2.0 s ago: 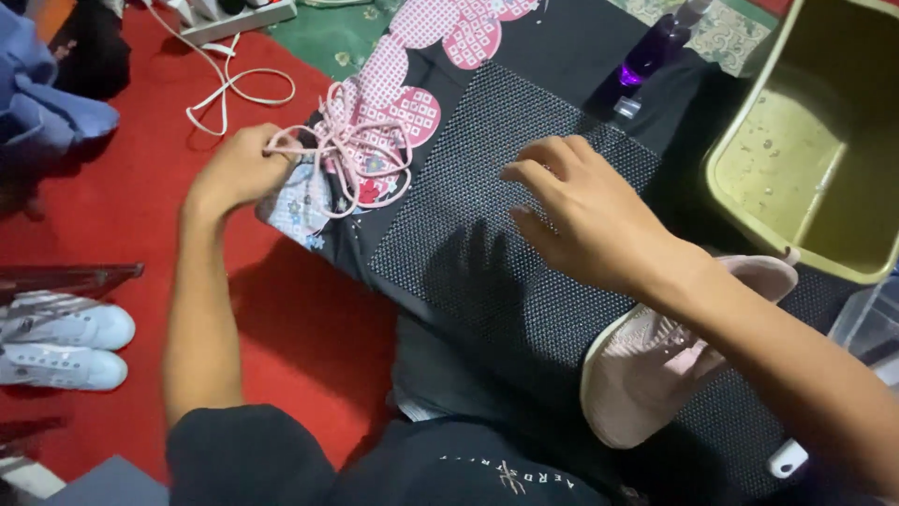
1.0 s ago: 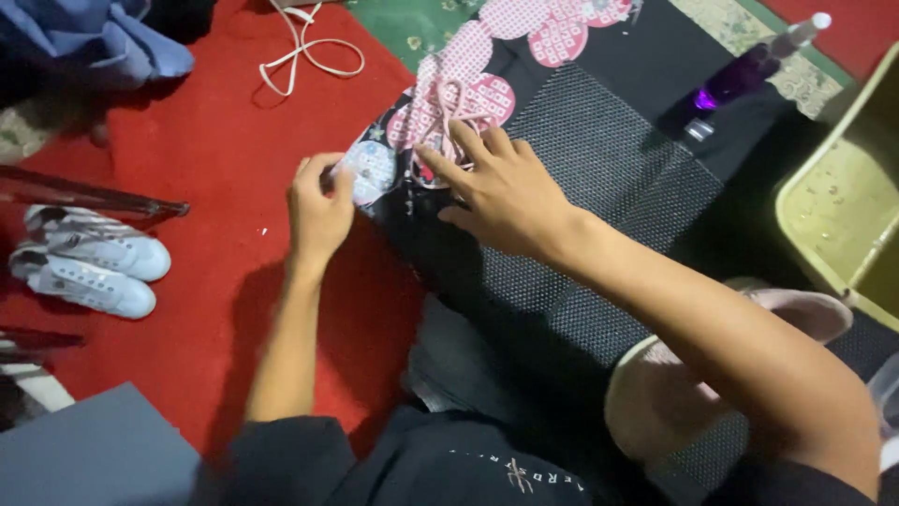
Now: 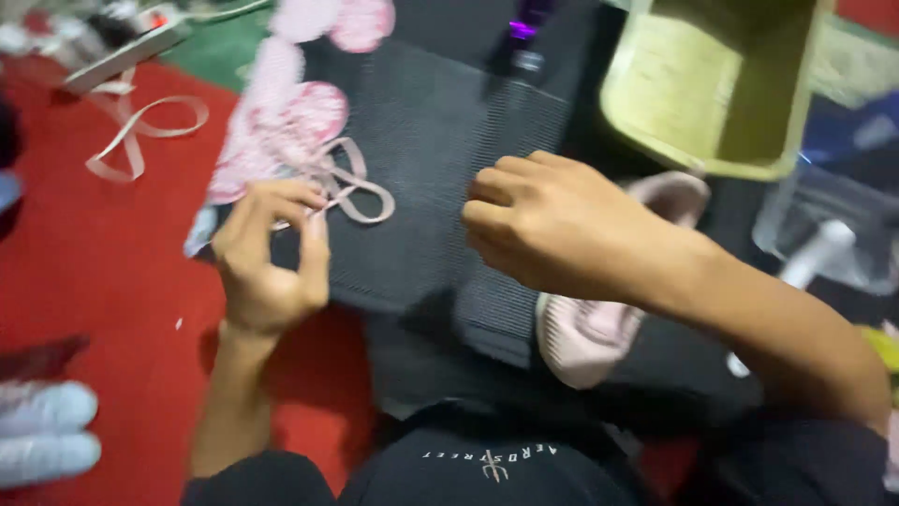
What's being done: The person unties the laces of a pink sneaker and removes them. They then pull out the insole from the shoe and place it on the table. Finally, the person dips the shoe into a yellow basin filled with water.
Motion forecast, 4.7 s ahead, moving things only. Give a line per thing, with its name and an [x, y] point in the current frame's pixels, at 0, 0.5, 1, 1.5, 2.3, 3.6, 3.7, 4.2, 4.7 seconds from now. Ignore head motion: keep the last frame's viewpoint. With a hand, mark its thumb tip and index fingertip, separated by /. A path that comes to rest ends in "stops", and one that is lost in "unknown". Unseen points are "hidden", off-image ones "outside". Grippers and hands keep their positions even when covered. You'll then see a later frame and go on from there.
pink sneaker: [607, 295] [607, 295] [607, 295] [658, 309] [631, 306] stops
left hand: [316, 211]/[303, 244] [659, 265]/[674, 262] [793, 303]/[778, 305] [748, 264]/[752, 227] [663, 238]/[682, 215] [663, 239]/[680, 216] [658, 237]/[679, 216] [663, 242]/[680, 219] [673, 246]/[681, 218]
right hand: [474, 233]/[487, 229] [706, 263]/[738, 269] [803, 299]/[826, 296] [742, 297]/[744, 288] [699, 311]/[692, 316] [686, 275]/[660, 272] [667, 268]/[655, 262] [676, 276]/[664, 270] [657, 299]/[672, 287]

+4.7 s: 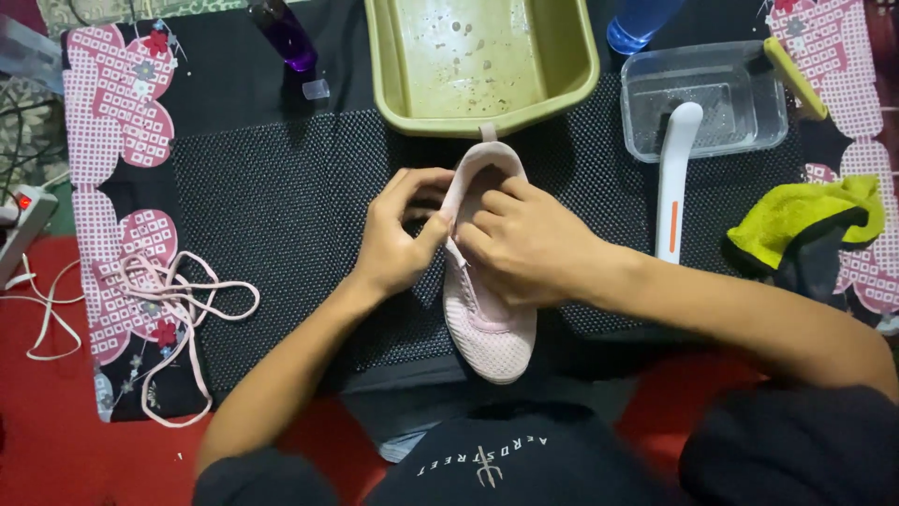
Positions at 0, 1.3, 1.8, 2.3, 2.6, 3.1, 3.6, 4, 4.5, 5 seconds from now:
pink sneaker: [487, 267] [502, 264] [506, 260] [506, 262] [503, 263] stops
left hand: [453, 212]/[453, 177] [484, 261]/[478, 253] [491, 244]/[505, 214] [498, 241]/[528, 224] [493, 248]/[518, 235] [506, 241]/[508, 238] [511, 243]/[509, 256] [498, 245]/[509, 248] [513, 245]/[516, 252] [490, 257]/[493, 255]
right hand: [479, 262]/[482, 245] [539, 211]/[529, 188] [546, 212]/[527, 192] [545, 222]/[544, 226] [547, 223]/[541, 223] [543, 223]/[545, 226] [541, 223]/[548, 227] [543, 224]/[550, 229] [541, 221]/[551, 225] [534, 215]/[546, 221]

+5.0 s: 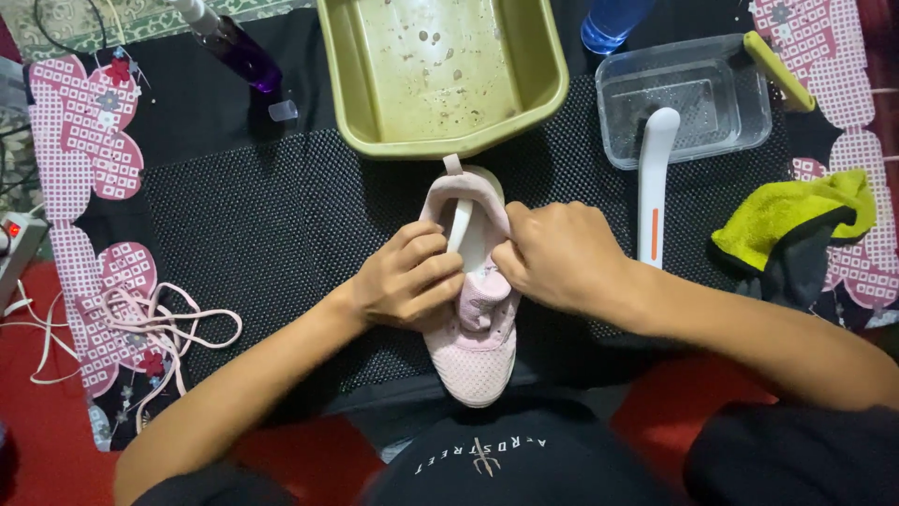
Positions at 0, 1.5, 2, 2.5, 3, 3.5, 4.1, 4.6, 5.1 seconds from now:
pink sneaker: [471, 284] [467, 308] [486, 297] [434, 305] [434, 305] [434, 305] [453, 291] [471, 332] [474, 276]
pink insole: [457, 228] [502, 211] [600, 108] [268, 185] [131, 270] [132, 258] stops
left hand: [460, 284]/[466, 279] [455, 296]/[429, 236] [474, 304]/[408, 224] [164, 374]/[200, 316] outside/[50, 341] [84, 378]/[72, 354] [405, 347]/[423, 306] [444, 318]/[457, 285] [425, 250]/[446, 201]
right hand: [507, 234]/[521, 238] [551, 176]/[542, 151] [751, 65]/[799, 23] [317, 103]/[321, 72] [195, 267]/[226, 245] [267, 259]/[281, 239] [505, 327]/[511, 320] [504, 364]/[507, 341] [483, 259]/[506, 257]

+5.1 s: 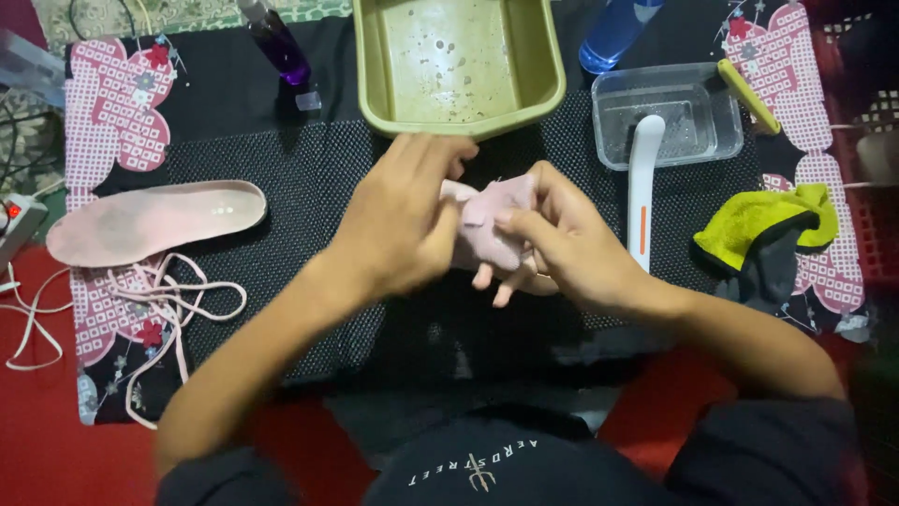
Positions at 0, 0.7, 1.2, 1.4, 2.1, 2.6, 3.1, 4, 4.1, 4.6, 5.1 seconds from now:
pink sneaker: [489, 232] [476, 233] [472, 259] [469, 260] [474, 260] [482, 254] [482, 256] [472, 306] [475, 309] [508, 212] [688, 86]
left hand: [448, 204]/[469, 159] [429, 213]/[451, 185] [439, 195]/[434, 194] [441, 199]/[437, 196] [442, 280]/[445, 198] [452, 267]/[475, 239] [449, 271]/[474, 266] [422, 206]/[368, 165] [439, 223]/[403, 165] [391, 160]/[410, 177] [456, 179]/[449, 129]
right hand: [499, 213]/[519, 213] [534, 225]/[536, 208] [518, 278]/[532, 255] [480, 252]/[495, 208] [506, 243]/[493, 217] [526, 230]/[482, 177] [522, 269]/[533, 242] [488, 310]/[518, 297] [489, 301]/[520, 294] [717, 289]/[602, 114] [844, 103]/outside

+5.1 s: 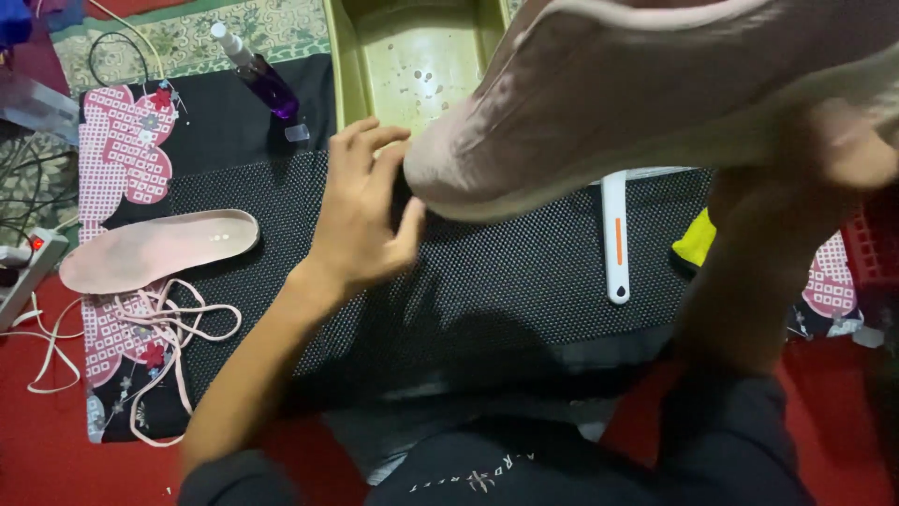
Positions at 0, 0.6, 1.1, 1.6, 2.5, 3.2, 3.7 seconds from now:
pink sneaker: [646, 98] [645, 69] [540, 119] [467, 186] [465, 174] [472, 165] [470, 167]
yellow plastic basin: [414, 67] [411, 72] [446, 205] [487, 241] [485, 229] stops
left hand: [424, 196]/[414, 151] [434, 171]/[442, 161] [481, 338]/[476, 343] [498, 372]/[503, 337] [468, 191]/[473, 177] [345, 204]/[334, 186] [392, 243]/[401, 241]
right hand: [792, 108]/[852, 79] [773, 97]/[838, 63] [574, 195]/[653, 32] [496, 242]/[509, 115] [503, 246]/[504, 103] [507, 235]/[510, 89] [501, 242]/[506, 98]

